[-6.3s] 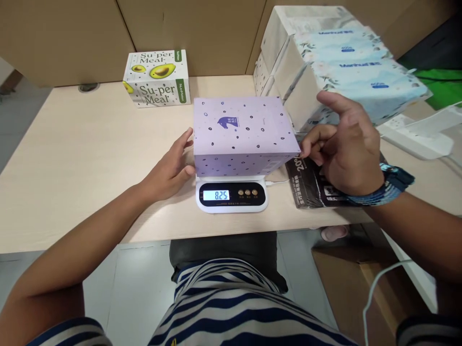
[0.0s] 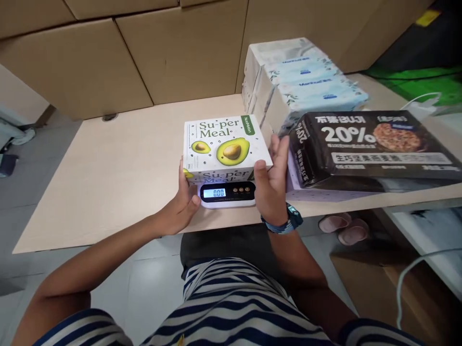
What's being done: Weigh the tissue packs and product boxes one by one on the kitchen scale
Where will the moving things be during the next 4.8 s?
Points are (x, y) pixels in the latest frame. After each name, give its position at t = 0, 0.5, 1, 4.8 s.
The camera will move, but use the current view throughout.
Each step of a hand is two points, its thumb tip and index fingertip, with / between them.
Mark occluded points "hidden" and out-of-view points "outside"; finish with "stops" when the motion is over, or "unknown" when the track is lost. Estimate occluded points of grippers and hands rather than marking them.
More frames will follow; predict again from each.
white Su-per Meal avocado box: (225, 149) (232, 145) (232, 145) (174, 237)
left hand: (200, 197)/(185, 149) (173, 178)/(182, 149) (178, 180)/(192, 150) (151, 240)/(136, 213)
right hand: (262, 162)/(283, 132) (257, 199)/(279, 164) (267, 201)/(277, 160) (325, 202)/(356, 177)

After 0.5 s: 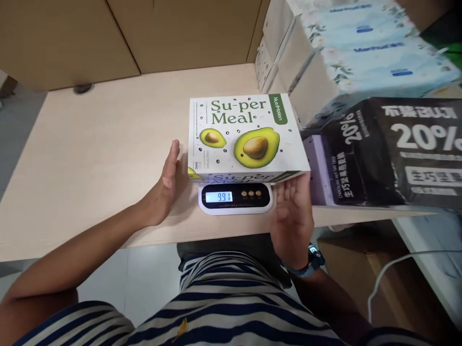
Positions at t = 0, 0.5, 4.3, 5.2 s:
white Su-per Meal avocado box: (245, 137) (245, 137) (169, 261) hidden
black 20% oat crisp box: (404, 152) (404, 152) (404, 152) (393, 128)
left hand: (166, 182)/(178, 140) (174, 186)/(192, 142) (138, 274)/(118, 227) unknown
right hand: (274, 211)/(309, 169) (289, 217)/(307, 163) (348, 212)/(387, 183) (330, 195)/(454, 168)

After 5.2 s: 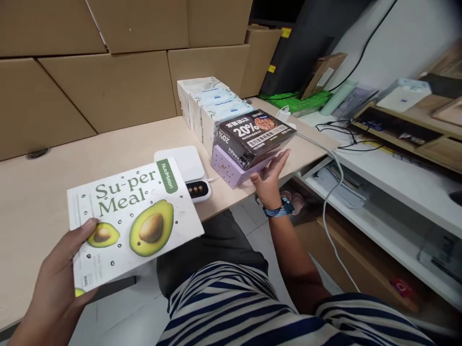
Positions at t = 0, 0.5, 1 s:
purple dotted box: (242, 168) (245, 171) (233, 193)
black 20% oat crisp box: (254, 136) (255, 141) (255, 164)
right hand: (241, 174)/(285, 146) (311, 156)/(273, 153) (288, 210)/(265, 196)

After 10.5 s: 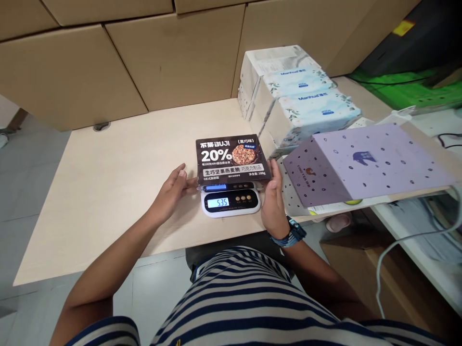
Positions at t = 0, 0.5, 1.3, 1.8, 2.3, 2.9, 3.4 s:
purple dotted box: (362, 168) (362, 168) (362, 168) (362, 168) (362, 168) (362, 168) (337, 150)
black 20% oat crisp box: (232, 161) (221, 161) (135, 130) (135, 128) (155, 115) stops
left hand: (184, 168)/(184, 164) (197, 195)/(183, 151) (138, 156)/(129, 150) (144, 158)/(137, 154) (136, 152)/(137, 149) (261, 214)/(252, 162) (307, 238)/(263, 147)
right hand: (269, 182)/(271, 158) (259, 183)/(252, 154) (144, 143)/(145, 131) (142, 140)/(144, 128) (110, 116)/(104, 96) outside (381, 157)/(369, 101)

